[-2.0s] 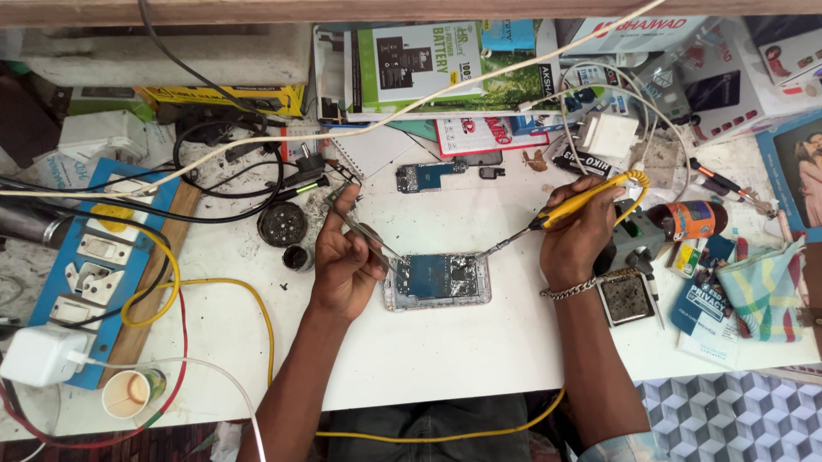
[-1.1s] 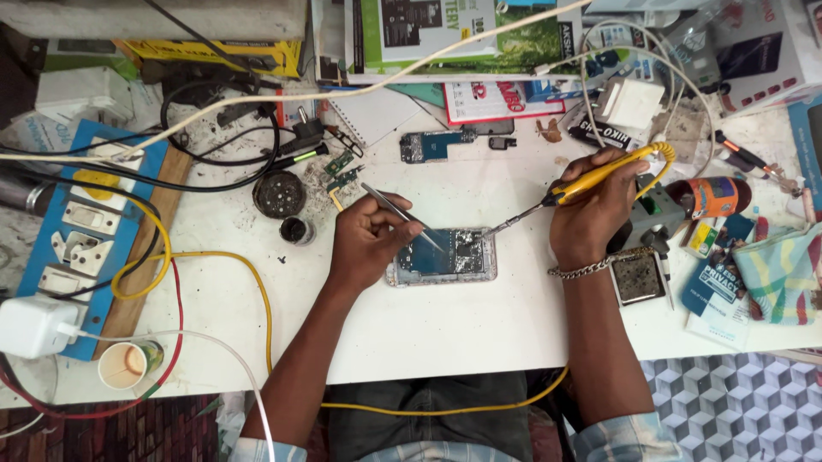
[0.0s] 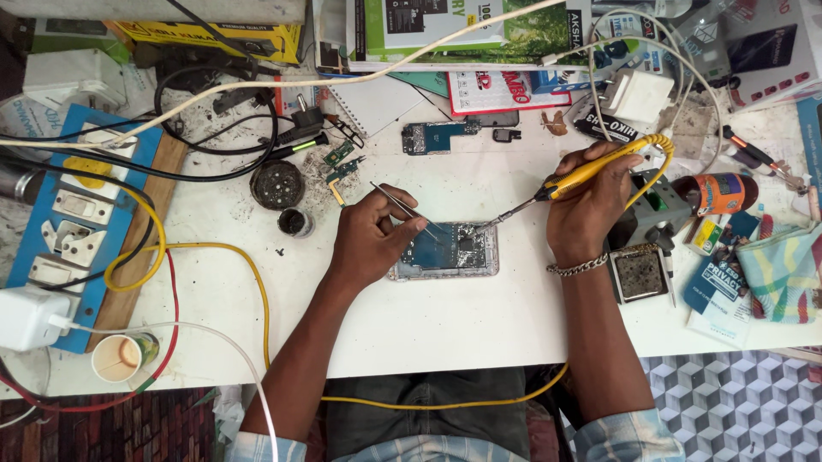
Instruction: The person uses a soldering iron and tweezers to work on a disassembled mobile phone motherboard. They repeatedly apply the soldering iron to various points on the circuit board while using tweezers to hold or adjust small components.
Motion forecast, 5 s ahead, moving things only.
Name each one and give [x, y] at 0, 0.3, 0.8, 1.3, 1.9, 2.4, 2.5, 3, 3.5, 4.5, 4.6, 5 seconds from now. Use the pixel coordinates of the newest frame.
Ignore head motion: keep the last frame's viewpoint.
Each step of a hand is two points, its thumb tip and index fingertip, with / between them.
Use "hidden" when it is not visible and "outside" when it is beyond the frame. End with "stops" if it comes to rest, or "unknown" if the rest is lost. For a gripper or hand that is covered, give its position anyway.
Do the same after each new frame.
metal tweezers: [407, 210] [407, 211] [406, 211] [406, 210] [406, 212] [406, 212] [406, 211] [377, 200] [369, 197] [373, 200] [373, 202] [372, 217]
left hand: [426, 222]/[411, 208] [424, 224]/[411, 210] [426, 223]/[411, 210] [425, 225]/[410, 210] [425, 225]/[410, 212] [424, 226]/[410, 211] [424, 223]/[411, 210] [375, 191]/[382, 196] [352, 189]/[366, 190] [358, 198]/[369, 194] [358, 196]/[370, 196] [353, 194]/[367, 204]

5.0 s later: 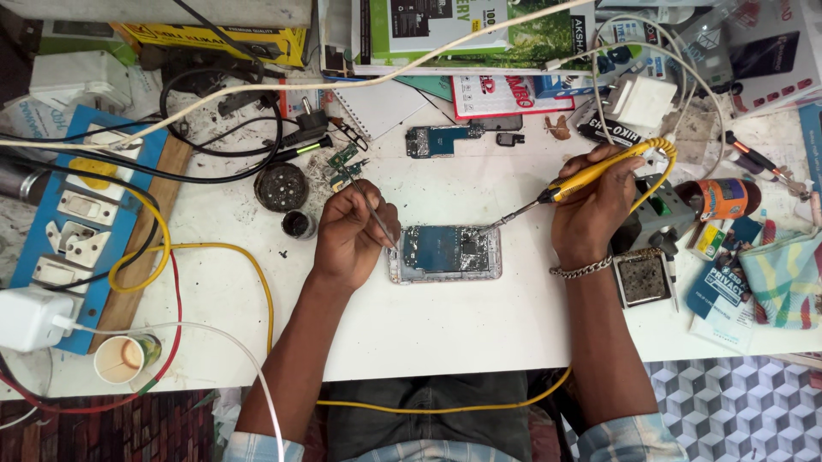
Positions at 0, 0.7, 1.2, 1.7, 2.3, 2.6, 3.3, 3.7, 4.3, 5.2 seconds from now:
metal tweezers: [378, 221] [368, 211] [372, 195] [367, 208] [370, 206] [375, 204] [373, 204] [384, 207] [380, 199] [382, 200]
left hand: [359, 198]/[373, 207] [348, 199]/[370, 207] [365, 206]/[376, 192] [350, 202]/[369, 214] [364, 212]/[373, 198] [380, 208]/[382, 197] [368, 195]/[380, 209] [376, 203]/[384, 204] [380, 202]/[385, 193] [392, 202]/[385, 178]

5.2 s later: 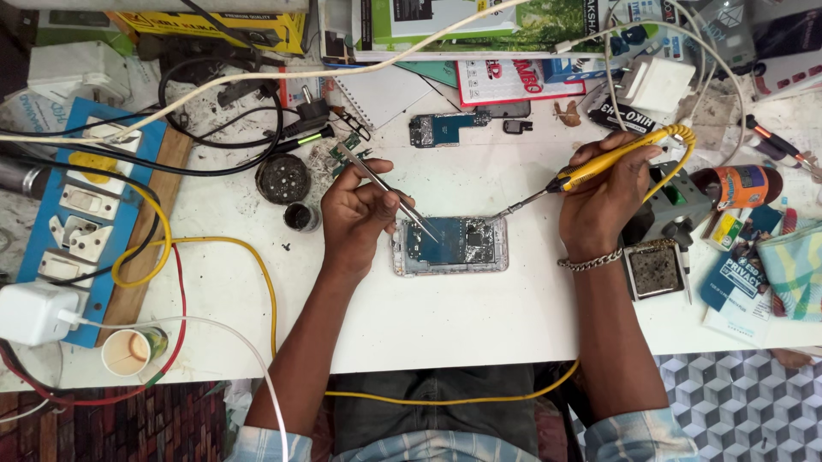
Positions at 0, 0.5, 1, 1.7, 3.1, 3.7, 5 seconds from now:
metal tweezers: [387, 191] [390, 192] [396, 194] [391, 194] [401, 198] [407, 200] [410, 202]
left hand: [396, 194]/[389, 168] [396, 196]/[389, 170] [407, 201]/[397, 174] [397, 199]/[393, 170] [418, 205]/[407, 192] [420, 208]/[413, 191] [418, 202]/[410, 185]

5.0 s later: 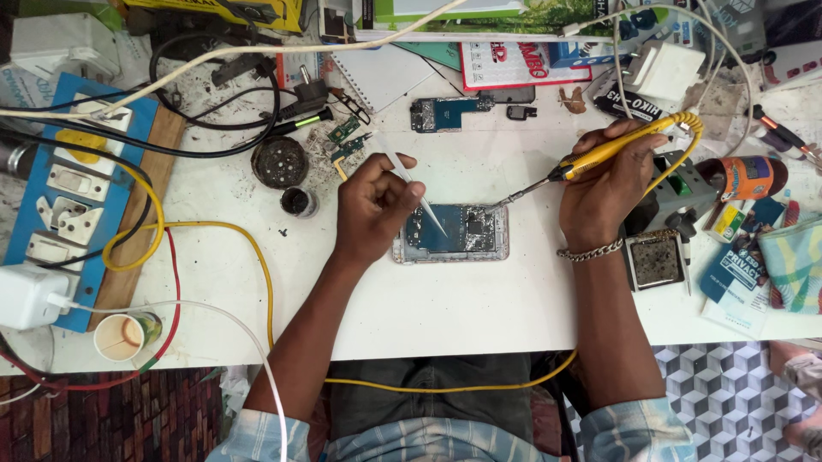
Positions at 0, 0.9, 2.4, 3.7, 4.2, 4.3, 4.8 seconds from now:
metal tweezers: [412, 185] [412, 183] [406, 184] [408, 185] [411, 189] [407, 188] [366, 165]
left hand: [421, 185]/[412, 168] [423, 186]/[414, 166] [420, 189]/[411, 169] [421, 191]/[415, 172] [422, 193]/[415, 174] [417, 189]/[410, 169] [355, 167]/[355, 146]

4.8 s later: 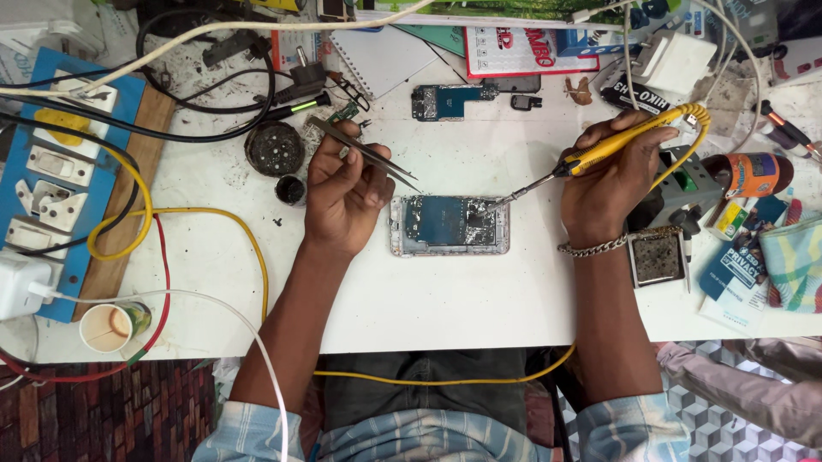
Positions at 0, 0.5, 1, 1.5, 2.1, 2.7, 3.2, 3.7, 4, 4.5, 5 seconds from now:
yellow soldering iron: [588, 157] [588, 156] [557, 150] [550, 154] stops
metal tweezers: [365, 153] [370, 158] [374, 171] [378, 175] [382, 178] [383, 180] [380, 177] [384, 182] [382, 180] [382, 178] [385, 173]
left hand: [353, 154]/[354, 131] [359, 161]/[360, 140] [393, 171]/[383, 168] [396, 175]/[389, 173] [405, 188]/[401, 181] [405, 187]/[393, 189] [405, 192]/[394, 185] [408, 192]/[393, 193] [409, 191]/[394, 190] [408, 191]/[392, 186] [406, 184]/[396, 178]
right hand: [677, 129]/[622, 126] [676, 131]/[622, 127] [623, 129]/[583, 125] [619, 131]/[575, 135] [623, 131]/[578, 135] [625, 131]/[580, 136] [628, 132]/[580, 135] [631, 132]/[582, 134] [629, 133]/[580, 136] [622, 132]/[577, 136] [614, 128]/[573, 138]

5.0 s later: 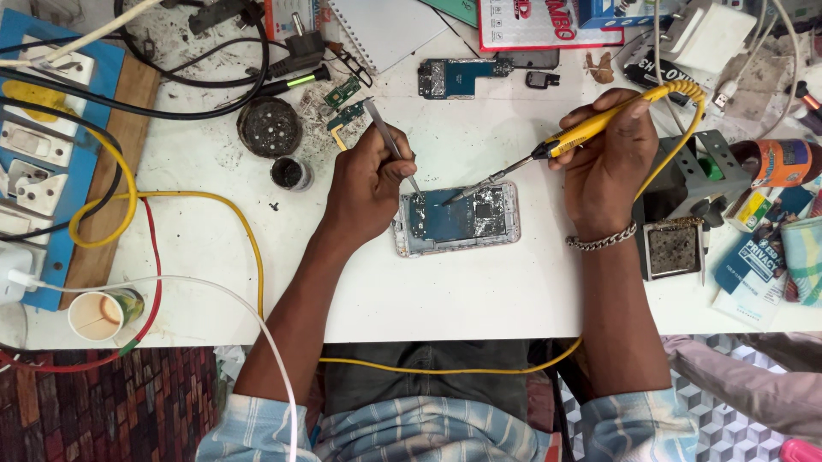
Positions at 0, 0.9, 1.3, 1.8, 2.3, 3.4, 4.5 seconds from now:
yellow soldering iron: [573, 135] [571, 135] [565, 138] [556, 141] stops
right hand: [648, 104]/[600, 113] [642, 103]/[595, 115] [638, 111]/[592, 116] [626, 117]/[581, 121] stops

